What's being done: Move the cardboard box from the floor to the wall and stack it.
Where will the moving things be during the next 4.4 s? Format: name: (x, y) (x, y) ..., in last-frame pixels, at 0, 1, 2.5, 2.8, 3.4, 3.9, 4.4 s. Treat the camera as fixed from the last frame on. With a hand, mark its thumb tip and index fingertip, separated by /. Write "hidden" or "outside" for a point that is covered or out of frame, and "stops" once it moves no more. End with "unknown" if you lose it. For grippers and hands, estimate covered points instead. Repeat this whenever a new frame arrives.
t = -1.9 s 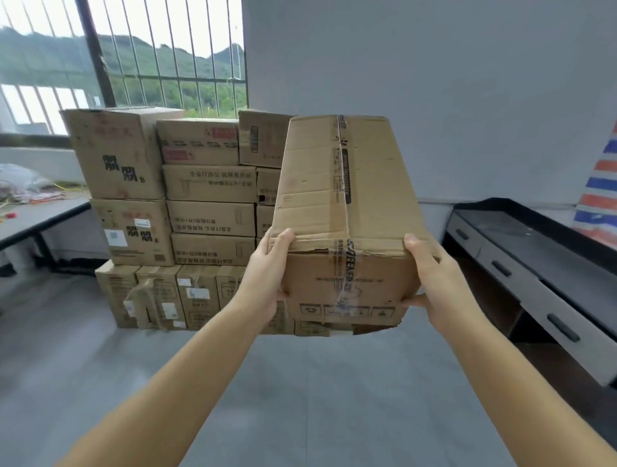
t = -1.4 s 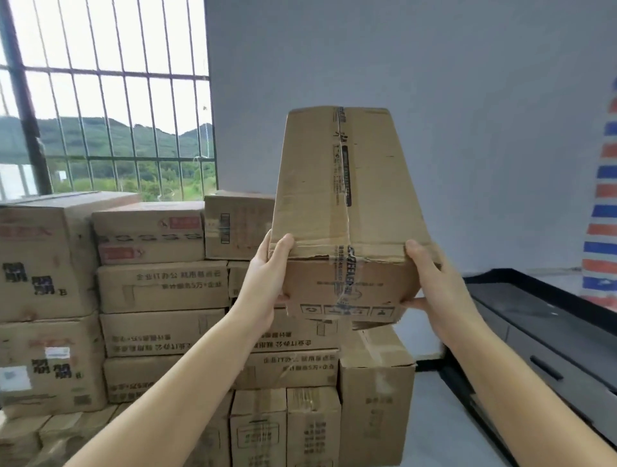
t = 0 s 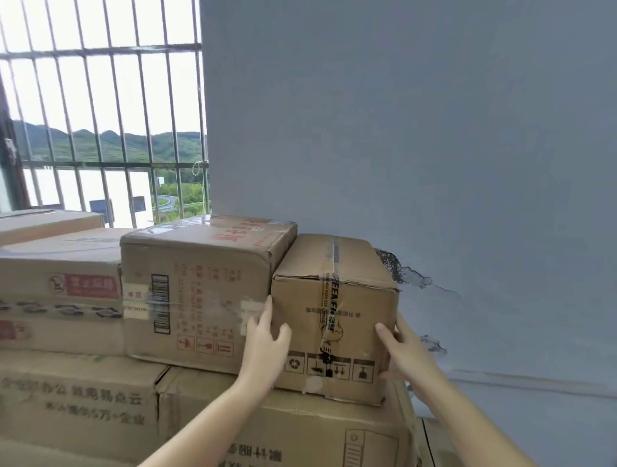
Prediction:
long narrow cardboard box with printed tape: (334, 316) (319, 310) hidden hidden hidden hidden hidden
left hand: (285, 321)/(268, 293) outside/(263, 466) unknown
right hand: (376, 320)/(380, 301) outside unknown

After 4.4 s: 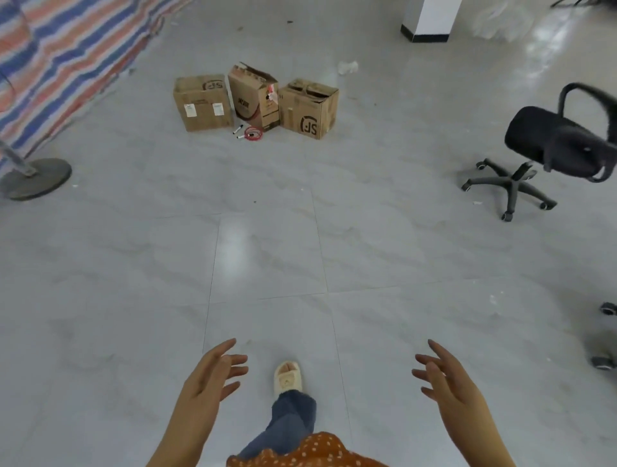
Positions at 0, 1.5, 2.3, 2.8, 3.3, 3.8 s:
left hand: (226, 353)/(239, 341) (331, 36)/(333, 45) (344, 11)/(345, 16) (322, 21)/(323, 24) (314, 78)/(314, 82) (317, 98)/(317, 103)
right hand: (429, 368)/(424, 342) (414, 53)/(409, 55) (402, 9)/(397, 9) (364, 9)/(360, 13) (338, 62)/(336, 66) (333, 85)/(332, 88)

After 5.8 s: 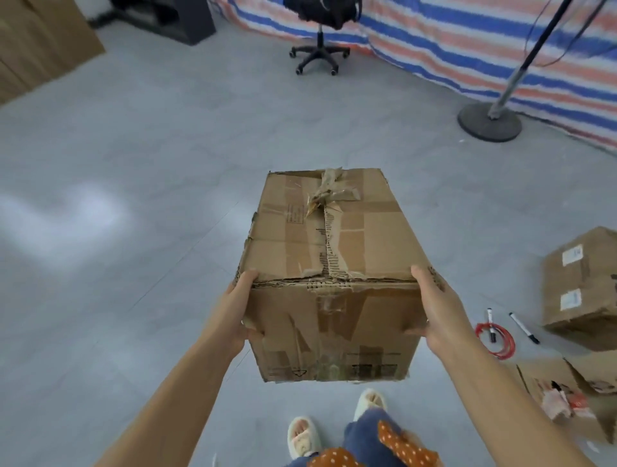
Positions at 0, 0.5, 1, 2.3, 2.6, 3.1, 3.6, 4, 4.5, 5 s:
worn cardboard box with torn brown tape: (333, 274) (330, 175) (275, 120) (182, 27) (162, 18) outside outside outside outside outside
left hand: (256, 271)/(258, 276) (277, 152)/(276, 162) (222, 99)/(225, 113) outside/(140, 2) outside outside outside outside outside outside
right hand: (413, 265)/(410, 271) (391, 126)/(390, 132) (308, 61)/(308, 68) outside outside outside outside outside outside outside

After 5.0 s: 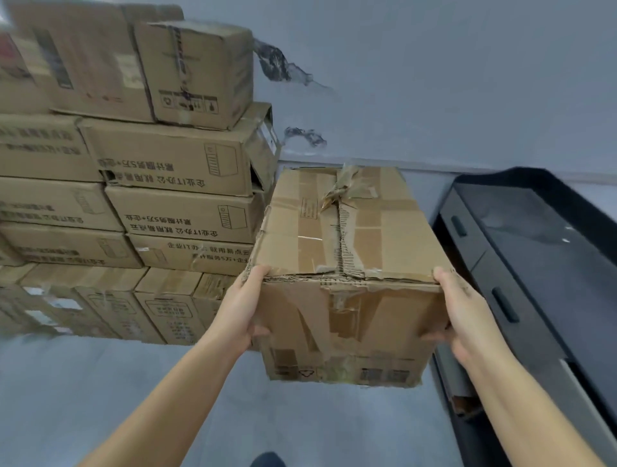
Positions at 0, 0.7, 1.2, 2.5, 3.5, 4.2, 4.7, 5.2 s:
worn cardboard box with torn brown tape: (345, 274) (318, 206) (313, 196) (314, 202) (314, 202) hidden hidden hidden
left hand: (265, 266)/(269, 270) (269, 178)/(261, 192) (271, 175)/(268, 191) (264, 157)/(267, 154) (233, 265)/(247, 266) outside unknown
right hand: (435, 267)/(430, 264) (356, 187)/(357, 186) (351, 178)/(352, 177) (355, 171)/(360, 163) (138, 429)/(180, 446) unknown

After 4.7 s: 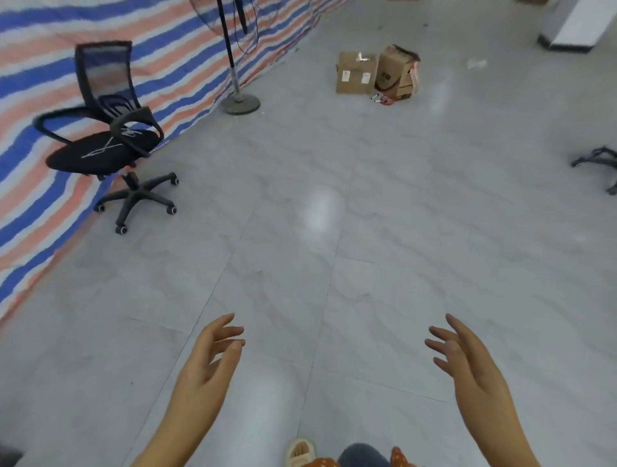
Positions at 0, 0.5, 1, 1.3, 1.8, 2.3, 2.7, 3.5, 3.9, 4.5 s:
left hand: (236, 343)/(239, 318) (342, 186)/(341, 176) (365, 134)/(367, 123) (352, 81)/(354, 74) (339, 55)/(341, 48) (337, 27)/(337, 24) (319, 8)/(318, 10) outside outside (343, 22)/(343, 25)
right hand: (448, 344)/(442, 316) (473, 214)/(472, 196) (466, 139)/(463, 126) (437, 93)/(434, 84) (406, 56)/(405, 54) (391, 24)/(389, 20) (367, 16)/(365, 14) outside (364, 1)/outside (356, 33)/(356, 35)

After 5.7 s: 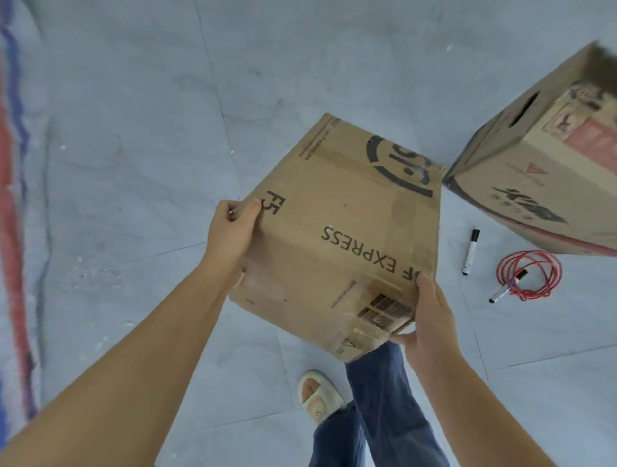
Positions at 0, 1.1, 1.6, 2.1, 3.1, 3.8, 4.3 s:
SF Express cardboard box with white labels: (339, 236) outside hidden hidden hidden hidden hidden

